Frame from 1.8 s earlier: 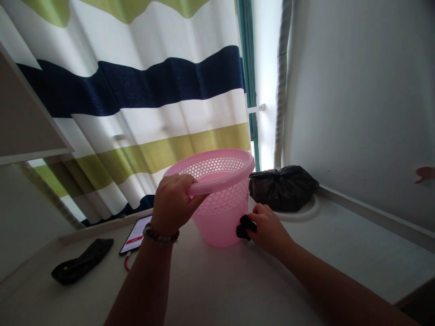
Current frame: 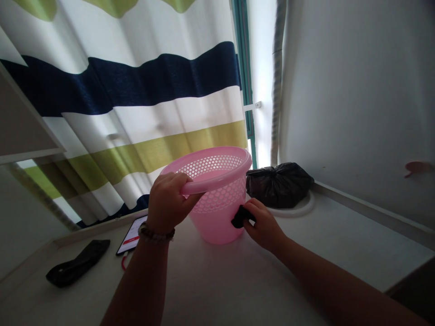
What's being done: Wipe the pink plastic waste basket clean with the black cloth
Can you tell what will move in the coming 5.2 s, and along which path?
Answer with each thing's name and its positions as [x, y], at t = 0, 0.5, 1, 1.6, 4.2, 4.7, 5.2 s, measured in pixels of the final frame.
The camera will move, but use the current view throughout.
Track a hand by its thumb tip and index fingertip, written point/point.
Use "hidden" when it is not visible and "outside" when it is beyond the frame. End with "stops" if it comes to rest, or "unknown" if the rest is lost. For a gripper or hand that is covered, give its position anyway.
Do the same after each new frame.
pink plastic waste basket: [212, 195] [212, 194] [211, 194] [213, 194] [195, 202] stops
black cloth: [241, 216] [244, 228] [244, 225] [234, 224] hidden [239, 235] [249, 215]
right hand: [249, 221]/[242, 214] [247, 232]/[245, 223] [242, 229]/[243, 224] [240, 228]/[234, 222] unknown

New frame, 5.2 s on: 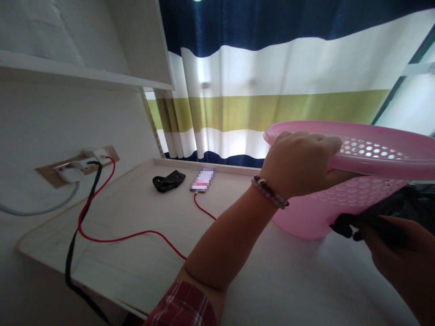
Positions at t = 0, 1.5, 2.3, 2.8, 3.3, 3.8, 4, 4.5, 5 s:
pink plastic waste basket: [336, 179] [362, 184] [370, 182] [368, 181] [370, 184] [373, 182] [373, 184] [371, 182] [399, 193]
black cloth: [364, 227] [328, 247] [336, 245] [372, 250] [401, 238] [395, 245] [407, 240] [343, 254] [379, 246]
left hand: [379, 177]/[326, 165] [370, 170]/[324, 164] [357, 170]/[325, 162] [345, 169]/[324, 161] [356, 171]/[324, 163] [356, 171]/[325, 163] [353, 172]/[326, 165] [350, 172]/[325, 164] [374, 181]/[338, 171]
right hand: [360, 230]/[375, 220] [339, 247]/[326, 238] [346, 247]/[342, 241] [374, 251]/[367, 233] [406, 237]/[386, 224] [408, 216]/[397, 237] [432, 216]/[413, 234] [342, 241]/[350, 254] [405, 240]/[390, 249]

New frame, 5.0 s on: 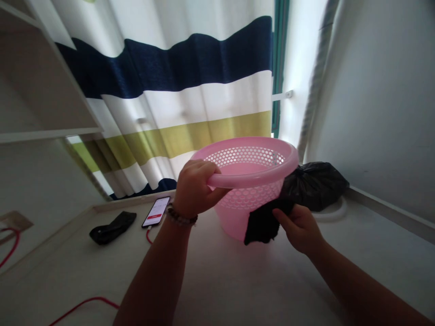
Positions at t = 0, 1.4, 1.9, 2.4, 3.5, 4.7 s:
pink plastic waste basket: [246, 188] [232, 191] [233, 191] [233, 191] [241, 188] [239, 187]
black cloth: [265, 223] [265, 243] [266, 248] [260, 241] [265, 224] [267, 218]
right hand: [272, 213]/[272, 222] [257, 235]/[272, 242] [259, 238]/[267, 243] [256, 232]/[270, 243] [264, 218]/[270, 225] [270, 211]/[270, 210]

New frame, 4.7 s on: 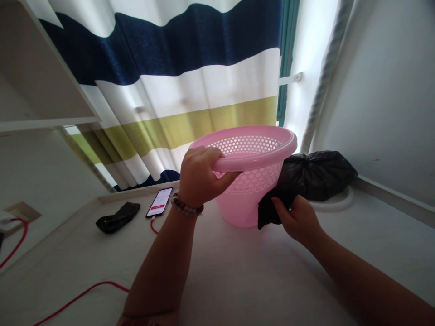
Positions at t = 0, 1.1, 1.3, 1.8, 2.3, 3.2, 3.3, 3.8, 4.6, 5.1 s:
pink plastic waste basket: [246, 176] [243, 177] [246, 176] [249, 185] [233, 198] [242, 199] [243, 200] [247, 199] [253, 197] [249, 196]
black cloth: [273, 208] [268, 217] [267, 231] [273, 222] [268, 246] [263, 238] [264, 241] [265, 252] [274, 247] [273, 259]
left hand: [241, 171]/[221, 168] [242, 173]/[219, 170] [240, 173]/[220, 170] [242, 179]/[218, 176] [234, 190]/[209, 183] [232, 187]/[211, 181] stops
right hand: [276, 201]/[275, 200] [266, 207]/[267, 214] [261, 223]/[271, 230] [272, 215]/[272, 223] [264, 234]/[267, 246] [267, 224]/[265, 230] [266, 227]/[264, 233] [265, 240]/[265, 245] [275, 232]/[273, 238] [269, 246]/[271, 254]

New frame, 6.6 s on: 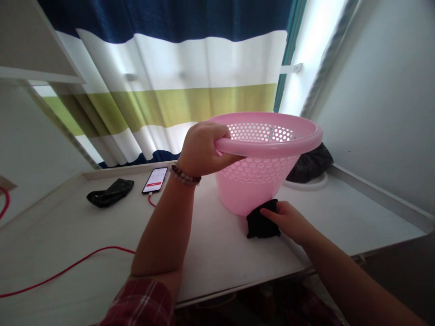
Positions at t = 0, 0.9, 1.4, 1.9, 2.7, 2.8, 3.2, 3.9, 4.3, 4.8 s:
black cloth: [262, 221] [265, 223] [274, 201] [262, 220] [265, 219] [267, 213] [271, 208] [271, 207] [264, 223] [264, 214]
left hand: [246, 154]/[225, 151] [245, 155]/[225, 150] [244, 155]/[227, 148] [244, 154]/[226, 148] [243, 154]/[228, 148] [242, 154]/[228, 147] [247, 155]/[225, 149] [239, 154]/[222, 148] [233, 155]/[218, 147] [234, 155]/[219, 146]
right hand: [261, 210]/[261, 217] [263, 212]/[264, 220] [278, 188]/[273, 195] [261, 209]/[264, 218] [263, 209]/[269, 217] [267, 201]/[270, 211] [268, 198]/[267, 206] [271, 195]/[268, 202] [262, 212]/[271, 222] [264, 202]/[271, 213]

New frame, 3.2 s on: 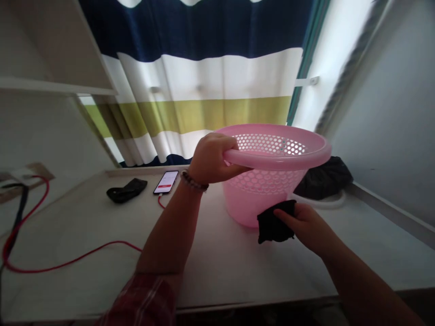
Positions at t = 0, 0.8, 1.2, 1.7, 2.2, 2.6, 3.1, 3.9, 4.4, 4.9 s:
black cloth: [275, 223] [275, 221] [268, 237] [268, 228] [269, 235] [280, 216] [263, 232] [248, 232] [249, 212] [255, 214]
left hand: [252, 167]/[232, 160] [245, 165]/[229, 159] [239, 166]/[226, 158] [240, 166]/[226, 157] [239, 160]/[233, 150] [272, 170]/[268, 148] [273, 171]/[239, 163] [274, 173]/[241, 163] stops
right hand: [273, 212]/[272, 220] [276, 209]/[273, 216] [266, 225]/[276, 237] [269, 216]/[275, 228] [270, 224]/[275, 237] [280, 205]/[281, 209] [262, 221]/[262, 226] [251, 222]/[259, 234] [260, 205]/[259, 216] [265, 207]/[261, 215]

